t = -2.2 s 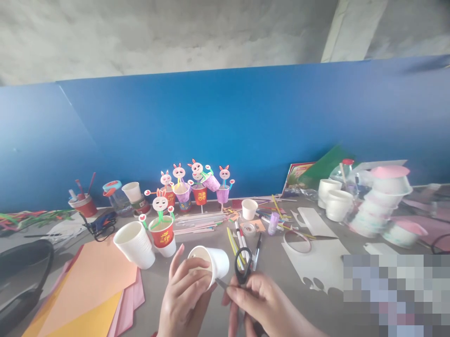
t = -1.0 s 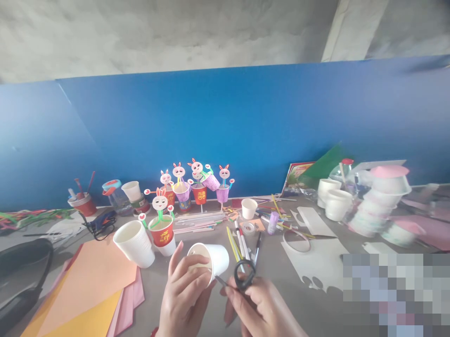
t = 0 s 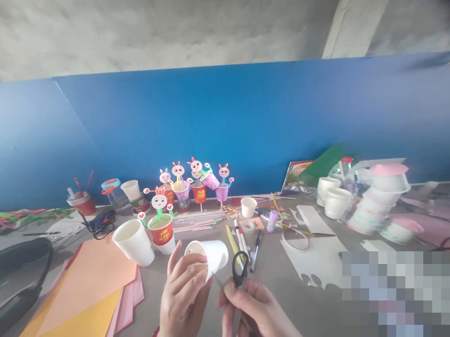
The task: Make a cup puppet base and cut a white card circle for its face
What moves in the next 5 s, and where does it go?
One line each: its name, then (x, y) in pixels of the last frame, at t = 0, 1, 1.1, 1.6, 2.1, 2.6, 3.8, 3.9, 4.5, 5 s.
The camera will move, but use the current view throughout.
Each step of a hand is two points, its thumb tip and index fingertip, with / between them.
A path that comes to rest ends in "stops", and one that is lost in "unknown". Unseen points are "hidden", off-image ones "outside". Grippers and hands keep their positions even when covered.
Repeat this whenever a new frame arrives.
white paper cup: (210, 257) (204, 250) (202, 247) (213, 258) (211, 260) (211, 265) (222, 292) (224, 293) (222, 294) (219, 288)
black-handled scissors: (238, 281) (234, 291) (239, 286) (246, 278) (242, 275) (235, 276) (251, 293) (251, 283) (235, 283) (239, 274)
left hand: (204, 275)/(214, 283) (198, 266)/(205, 275) (196, 264)/(204, 271) (211, 278)/(218, 283) (211, 281)/(220, 289) (211, 283)/(222, 289) (215, 279)/(215, 283) (217, 281)/(218, 281) (217, 286)/(226, 291) (214, 289)/(226, 290)
right hand: (225, 277)/(213, 306) (223, 286)/(215, 316) (226, 288)/(217, 318) (225, 277)/(221, 282) (226, 275)/(222, 278) (230, 275)/(230, 287) (246, 312)/(247, 317) (243, 299)/(245, 311) (236, 282)/(233, 288) (229, 282)/(231, 293)

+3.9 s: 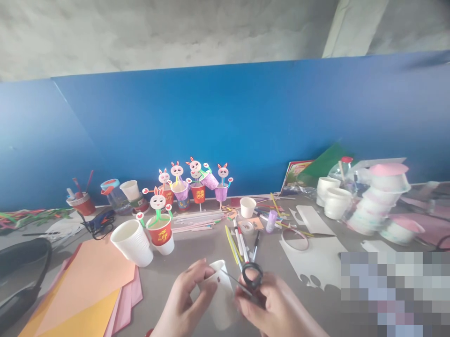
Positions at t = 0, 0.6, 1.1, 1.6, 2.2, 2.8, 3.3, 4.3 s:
white paper cup: (221, 294) (219, 295) (216, 289) (211, 273) (213, 269) stops
black-handled scissors: (248, 284) (233, 284) (236, 275) (240, 263) (243, 272) (246, 270) (246, 270) (254, 275)
left hand: (214, 282)/(216, 282) (214, 287)/(223, 292) (212, 290)/(223, 291) (213, 285)/(225, 286) (218, 282)/(227, 279) (219, 282)/(230, 279) (220, 284)/(232, 280) (210, 282)/(220, 292)
right hand: (240, 300)/(243, 313) (233, 283)/(231, 289) (227, 283)/(228, 294) (228, 284)/(234, 296) (227, 277)/(236, 290) (228, 275)/(232, 291) (229, 274)/(233, 291) (233, 286)/(238, 299)

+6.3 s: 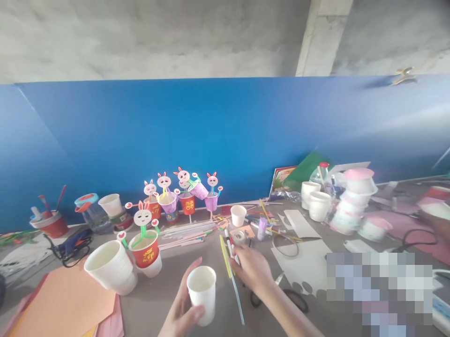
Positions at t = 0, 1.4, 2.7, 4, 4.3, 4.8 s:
white paper cup: (202, 293) (195, 301) (216, 327) (209, 324) (216, 324) (221, 325)
yellow and blue straw bundle: (231, 274) (218, 285) (259, 304) (240, 318) (227, 306) (231, 300)
left hand: (200, 304)/(197, 262) (183, 309)/(208, 258) outside/(219, 292) outside/(216, 284) outside/(217, 281) outside/(225, 290)
right hand: (235, 259)/(235, 260) (211, 306)/(224, 310) (234, 321)/(228, 323) (216, 327)/(210, 330) outside/(213, 304) (230, 319)/(238, 323)

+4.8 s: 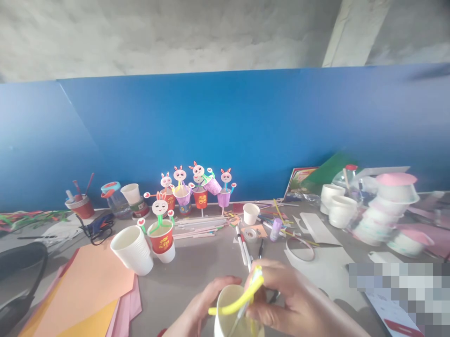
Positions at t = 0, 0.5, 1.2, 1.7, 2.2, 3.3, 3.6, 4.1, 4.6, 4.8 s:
white paper cup: (235, 315) (232, 319) (227, 315) (226, 313) (226, 311) (230, 313) (228, 313) stops
yellow and blue straw bundle: (247, 294) (247, 310) (240, 306) (238, 311) (240, 322) (229, 274) (233, 272) (232, 268) (223, 265) (222, 263)
left hand: outside/(239, 284) outside/(239, 286) outside/(235, 283) outside/(233, 283) outside/(233, 283) (220, 335)/(239, 273) (218, 318)/(236, 275) (215, 309)/(235, 277) (213, 302)/(230, 274) (214, 305)/(232, 275)
right hand: (246, 311)/(253, 316) (247, 316)/(244, 318) (238, 318)/(238, 326) (236, 324)/(236, 327) (237, 324)/(235, 329) (233, 302)/(244, 303) (238, 306)/(245, 314) (238, 305)/(251, 310) (232, 304)/(245, 311) (231, 303)/(243, 310)

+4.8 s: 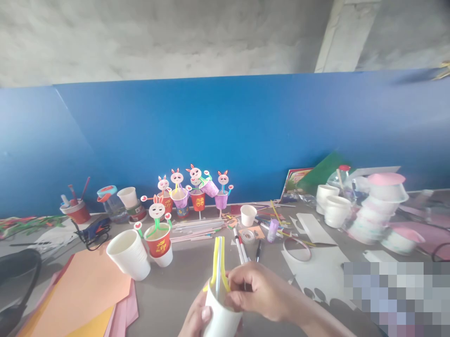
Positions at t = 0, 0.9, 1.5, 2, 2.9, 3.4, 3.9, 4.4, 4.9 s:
white paper cup: (222, 316) (227, 310) (234, 312) (236, 312) (232, 306) (230, 303) (224, 297) (220, 293) (221, 286)
yellow and blue straw bundle: (219, 265) (231, 265) (237, 269) (230, 274) (228, 272) (227, 268) (225, 268) (218, 261) (219, 251)
left hand: (211, 307)/(230, 277) (217, 313)/(231, 270) (223, 323)/(237, 274) (222, 322)/(235, 272) unknown
right hand: (228, 304)/(239, 311) (229, 283)/(233, 283) (223, 285)/(227, 285) (223, 285)/(232, 290) (220, 282)/(231, 286) (219, 264)/(234, 272) (219, 260)/(234, 270) (228, 260)/(224, 262) (231, 283)/(223, 254)

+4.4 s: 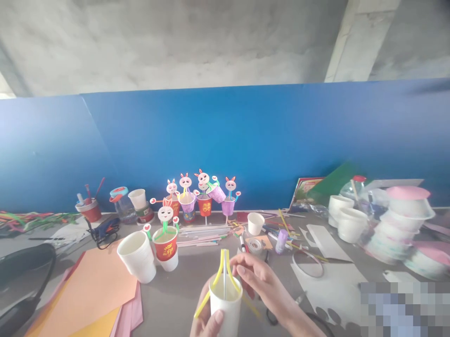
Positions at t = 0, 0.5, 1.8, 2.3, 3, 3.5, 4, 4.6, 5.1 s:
white paper cup: (226, 303) (227, 296) (212, 282) (207, 283) (205, 256) (209, 254) stops
yellow and blue straw bundle: (225, 270) (225, 259) (209, 256) (206, 256) (198, 241) stops
white card sheet with cut-outs: (332, 290) (332, 290) (332, 290) (332, 290) (332, 290) (332, 290) (332, 290) (334, 282) (334, 273)
thin tape ring: (308, 263) (308, 263) (308, 263) (308, 263) (308, 263) (304, 248) stops
left hand: (217, 310)/(220, 278) (178, 282)/(205, 267) (206, 267)/(204, 260) (200, 269)/(198, 258) (199, 268)/(194, 248) (210, 287)/(215, 266) (257, 335)/(263, 309) (271, 336)/(278, 324) unknown
right hand: (236, 270)/(230, 271) (238, 293)/(230, 263) unknown

